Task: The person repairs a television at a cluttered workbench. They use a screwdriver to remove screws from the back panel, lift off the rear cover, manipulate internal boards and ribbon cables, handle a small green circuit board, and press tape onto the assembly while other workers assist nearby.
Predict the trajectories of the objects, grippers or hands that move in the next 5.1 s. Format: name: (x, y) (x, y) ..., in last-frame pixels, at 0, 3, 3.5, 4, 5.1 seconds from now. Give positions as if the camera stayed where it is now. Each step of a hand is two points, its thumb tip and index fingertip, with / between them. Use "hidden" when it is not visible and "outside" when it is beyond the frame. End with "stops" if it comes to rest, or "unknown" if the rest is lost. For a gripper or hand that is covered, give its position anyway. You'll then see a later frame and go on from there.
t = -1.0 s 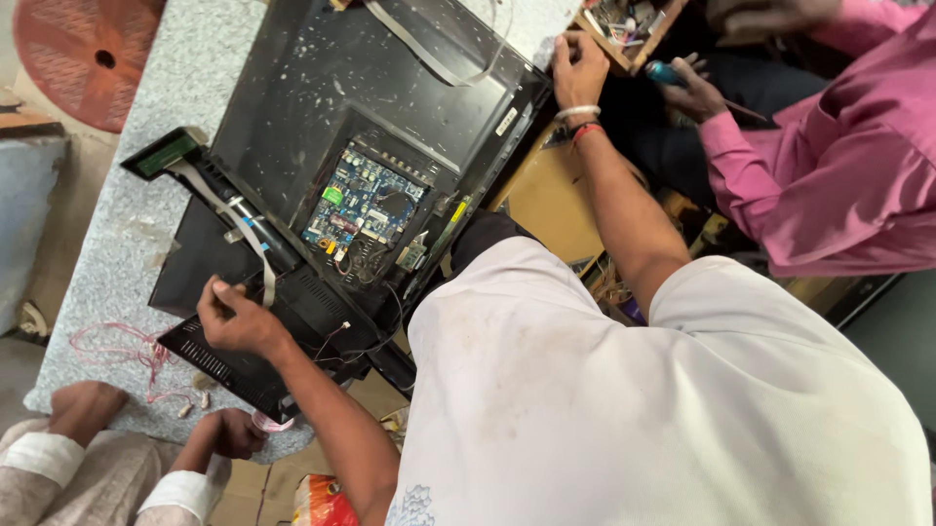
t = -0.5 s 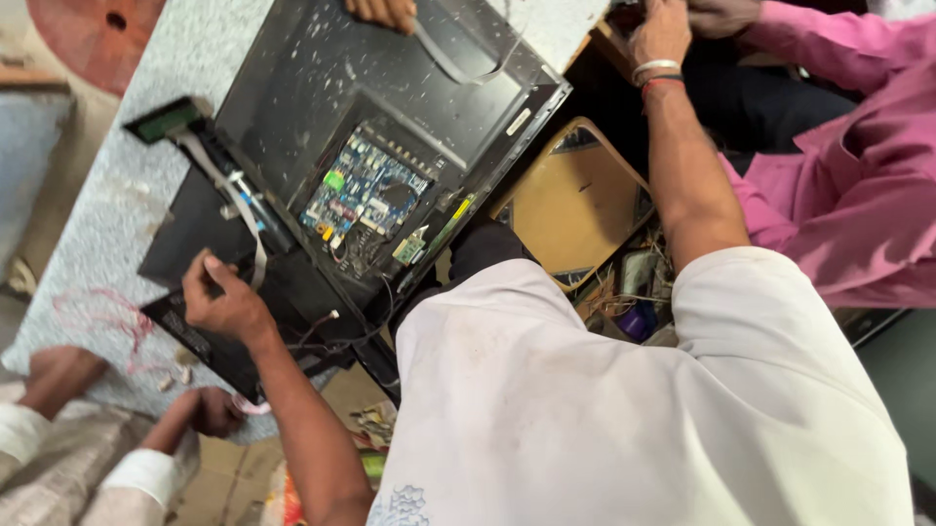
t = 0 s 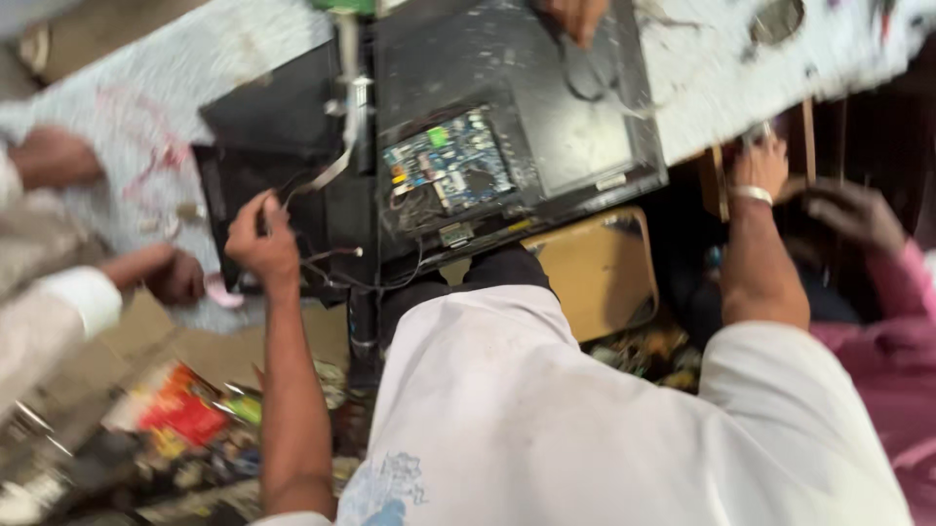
small red-handled screwdriver: hidden (368, 13) (371, 4) hidden outside
green circuit board with ribbon cable: (345, 6) hidden hidden hidden outside
right hand: (738, 133)/(744, 125) (364, 13)/(379, 11) (368, 21)/(381, 7) (342, 10)/(358, 1) outside

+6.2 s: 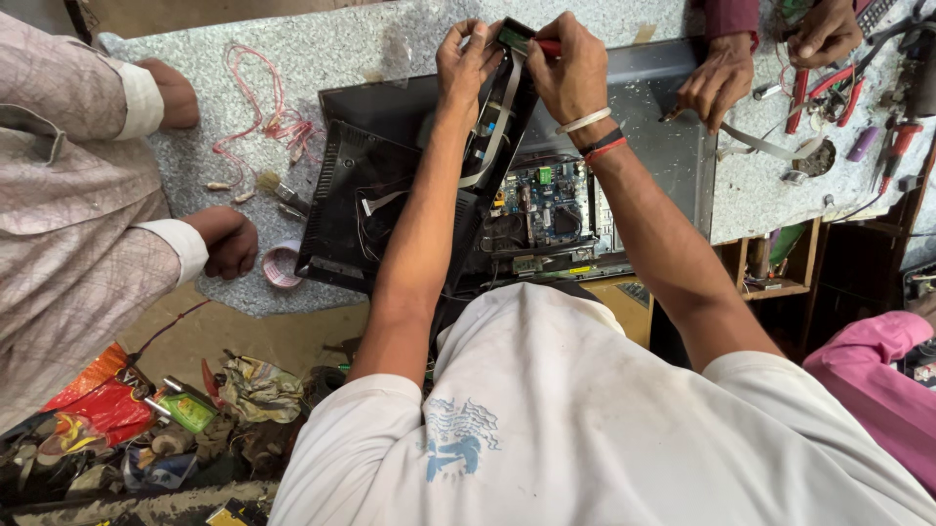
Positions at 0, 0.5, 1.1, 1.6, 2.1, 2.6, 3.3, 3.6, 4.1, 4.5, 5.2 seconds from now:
small red-handled screwdriver: (547, 47) hidden hidden hidden hidden hidden (747, 191) (740, 176) (727, 183) stops
green circuit board with ribbon cable: (513, 38) (494, 38) (498, 37) (499, 35) (502, 32) (508, 39) (518, 50) (518, 50) (518, 50) (521, 88) (550, 110)
left hand: (486, 6)/(491, 6) (481, 7)/(488, 8) (479, 11)/(487, 8) (476, 10)/(479, 10) (504, 32)/(502, 18) (510, 33)/(512, 20) (497, 23)/(493, 21) (487, 44)/(492, 40) (667, 193)/(678, 179) (551, 142)/(546, 119) (546, 132)/(532, 132)
right hand: (525, 34)/(545, 29) (502, 29)/(506, 19) (501, 40)/(513, 30) (495, 38)/(515, 26) (495, 33)/(515, 20) (489, 38)/(507, 20) (757, 162)/(758, 166) (751, 154)/(757, 159) (694, 158)/(659, 153) (735, 141)/(717, 167) (711, 141)/(694, 177)

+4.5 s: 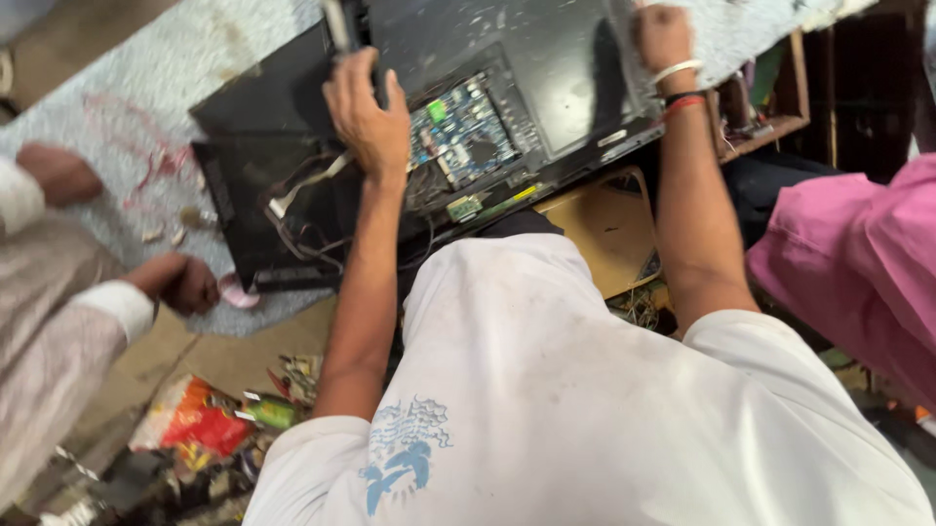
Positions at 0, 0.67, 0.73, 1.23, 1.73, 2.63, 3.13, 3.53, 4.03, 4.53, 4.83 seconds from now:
green circuit board with ribbon cable: (336, 20) (330, 43) (395, 31) hidden hidden outside stops
green circuit board with ribbon cable: hidden hidden hidden hidden (495, 32) (283, 25) outside outside outside outside outside
left hand: (401, 67)/(377, 45) (357, 65)/(349, 70) (410, 67)/(404, 68) (674, 56)/(677, 16) (528, 35)/(509, 6) outside unknown
right hand: outside/(627, 13) outside/(590, 40) (595, 5)/(588, 59) unknown

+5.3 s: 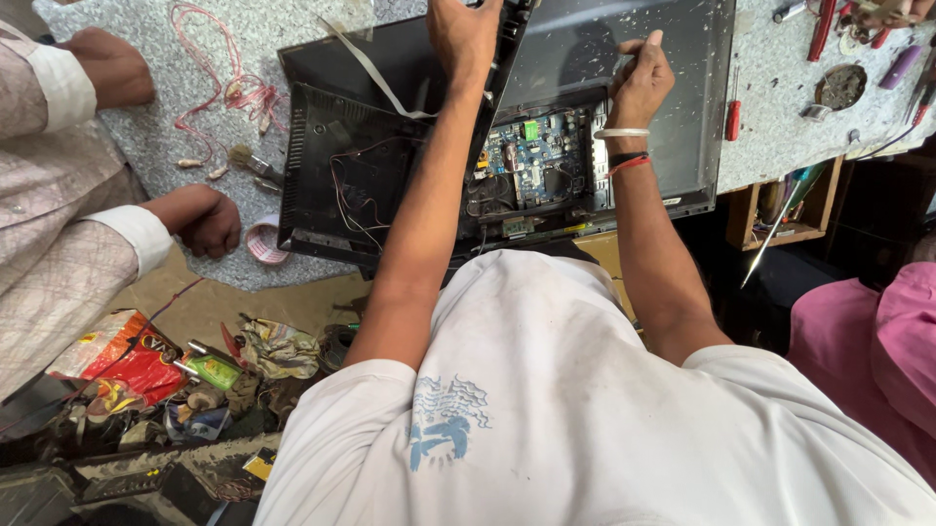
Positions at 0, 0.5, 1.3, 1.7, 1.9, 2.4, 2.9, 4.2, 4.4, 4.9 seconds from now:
green circuit board with ribbon cable: outside (516, 1) outside outside outside outside outside outside outside outside
right hand: (675, 5)/(624, 30) (699, 18)/(635, 2) (612, 20)/outside (558, 52)/outside (531, 64)/(535, 1) (530, 91)/(529, 6) (528, 66)/(529, 55) outside outside outside

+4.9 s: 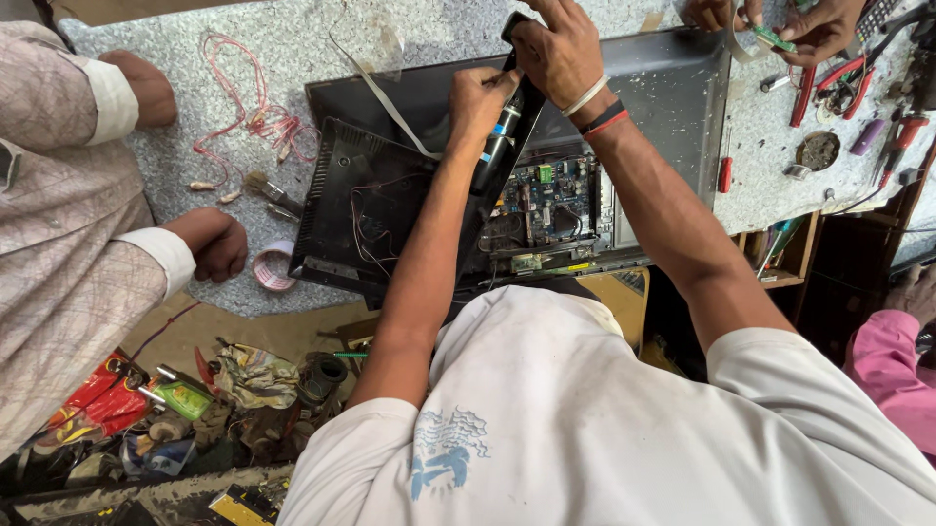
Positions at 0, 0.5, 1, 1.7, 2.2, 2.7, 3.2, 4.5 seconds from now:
left hand: (523, 63)/(515, 75) (527, 61)/(512, 84) (482, 56)/(486, 67) (428, 55)/(532, 9) (461, 109)/(487, 39) (498, 33)/(480, 15) (548, 36)/(536, 8) (542, 38)/(534, 21)
right hand: (520, 41)/(517, 32) (513, 39)/(511, 30) (511, 30)/(521, 6) (545, 97)/(550, 82) (525, 116)/(532, 108) (560, 57)/(565, 56) (575, 58)/(581, 54) (534, 53)/(545, 50)

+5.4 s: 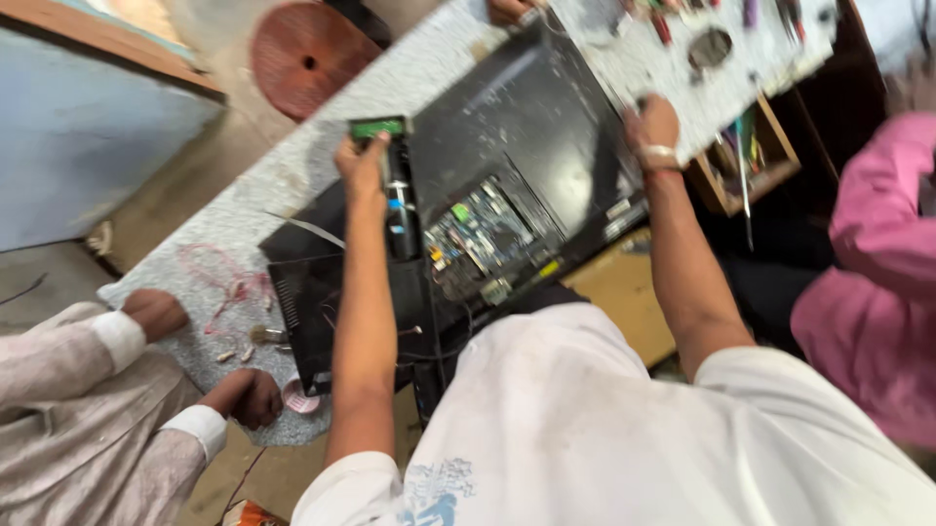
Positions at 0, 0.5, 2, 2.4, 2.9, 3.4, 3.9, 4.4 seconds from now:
small red-handled screwdriver: (633, 99) (637, 89) (368, 108) stops
green circuit board with ribbon cable: (377, 129) (381, 120) (367, 117) stops
left hand: (390, 120)/(379, 112) (388, 121)/(361, 101) (367, 110)/(352, 97) stops
right hand: (615, 95)/(632, 96) (615, 85)/(628, 83) (369, 117)/(359, 108) (366, 122)/(338, 95) (372, 118)/(334, 89) (365, 121)/(327, 91) (357, 121)/(341, 81) (358, 120)/(349, 96)

